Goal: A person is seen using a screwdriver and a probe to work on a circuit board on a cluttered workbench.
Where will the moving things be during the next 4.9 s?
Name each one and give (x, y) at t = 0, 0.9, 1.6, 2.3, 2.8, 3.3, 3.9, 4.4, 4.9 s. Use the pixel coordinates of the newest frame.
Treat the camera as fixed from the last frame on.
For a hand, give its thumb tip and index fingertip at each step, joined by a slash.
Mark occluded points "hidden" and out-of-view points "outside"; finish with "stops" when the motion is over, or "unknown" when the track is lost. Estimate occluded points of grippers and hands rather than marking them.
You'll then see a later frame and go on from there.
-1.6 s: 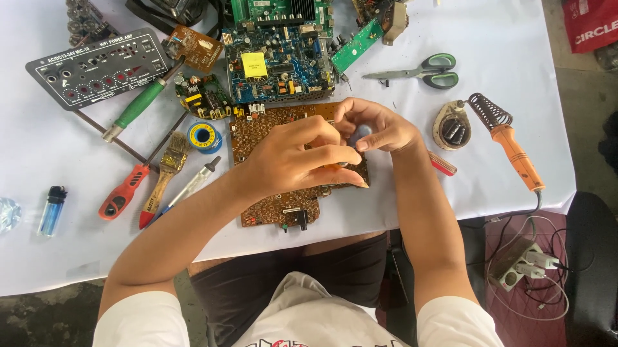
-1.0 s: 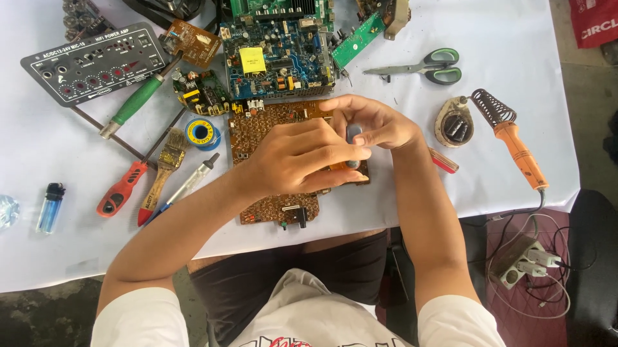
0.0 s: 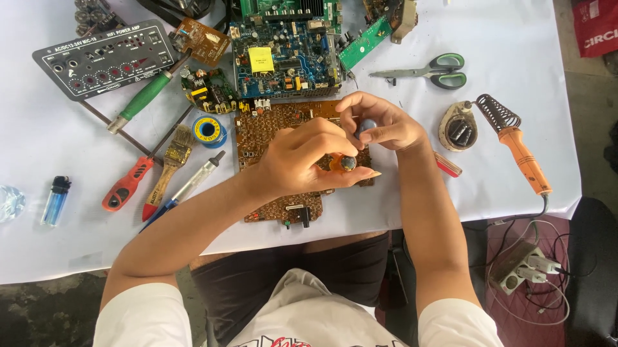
orange-handled screwdriver: (343, 163) (355, 166) (265, 150) (265, 148) (262, 149) (251, 145) (264, 137) stops
blue-gray handled screwdriver: (366, 128) (369, 126) (347, 121) (337, 121) (339, 125) (341, 114) (344, 121) (340, 115) (348, 110)
left hand: (372, 169)/(358, 149) (367, 174)/(372, 154) (279, 156)/(271, 128) (282, 159)/(271, 126) (281, 162)/(270, 138) (275, 160)/(258, 135) (281, 138)/(276, 118) (281, 137)/(271, 121) (284, 146)/(278, 132)
right hand: (362, 142)/(338, 110) (357, 136)/(338, 115) (343, 108)/(331, 92) (343, 117)/(323, 108) (339, 113)/(318, 104) (346, 112)/(320, 96) (331, 116)/(324, 97) (336, 116)/(320, 96) (337, 102)/(328, 89)

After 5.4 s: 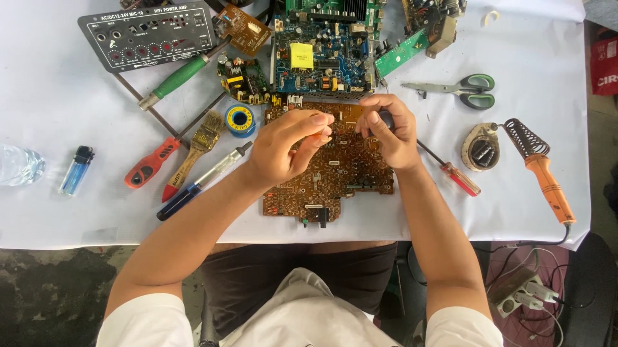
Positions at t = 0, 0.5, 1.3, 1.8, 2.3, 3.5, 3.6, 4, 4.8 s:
orange-handled screwdriver: (315, 132) (311, 127) (313, 134) (312, 137) (316, 134) (309, 132) (311, 133) (300, 128) (303, 123)
blue-gray handled screwdriver: (383, 120) (379, 124) (376, 125) (374, 121) (367, 119) (374, 121) (374, 122) (380, 116) (393, 104)
left hand: (322, 139)/(327, 122) (317, 130)/(320, 111) (324, 140)/(323, 124) (327, 146)/(325, 129) (316, 145)/(327, 134) (323, 144)/(316, 116) (318, 143)/(317, 116) (311, 140)/(304, 114) (318, 136)/(305, 111)
right hand: (373, 113)/(364, 104) (371, 120)/(358, 113) (369, 131)/(358, 107) (356, 124)/(355, 113) (352, 124)/(352, 102) (354, 125)/(365, 117) (356, 125)/(363, 116) (373, 114)/(370, 108) (389, 99)/(389, 95)

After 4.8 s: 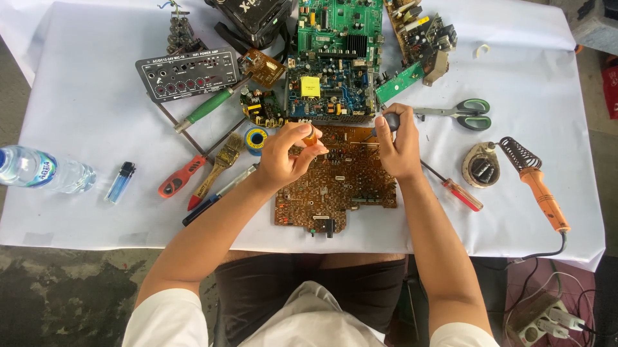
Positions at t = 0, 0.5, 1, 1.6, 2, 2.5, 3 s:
orange-handled screwdriver: (309, 136) (313, 132) (316, 136) (319, 130) (320, 129) (317, 136) (311, 134)
blue-gray handled screwdriver: (389, 122) (385, 122) (376, 127) (371, 124) (378, 125) (373, 124) (377, 120)
left hand: (322, 148)/(310, 126) (310, 144)/(316, 123) (307, 144)/(318, 128) (315, 138)/(327, 124) (315, 138)/(328, 123) (329, 149)/(320, 124) (324, 145)/(312, 129)
right hand: (386, 117)/(386, 114) (379, 119)/(379, 117) (377, 125)/(364, 111) (371, 126)/(366, 114) (373, 128)/(373, 111) (374, 124)/(363, 110) (368, 124)/(375, 111)

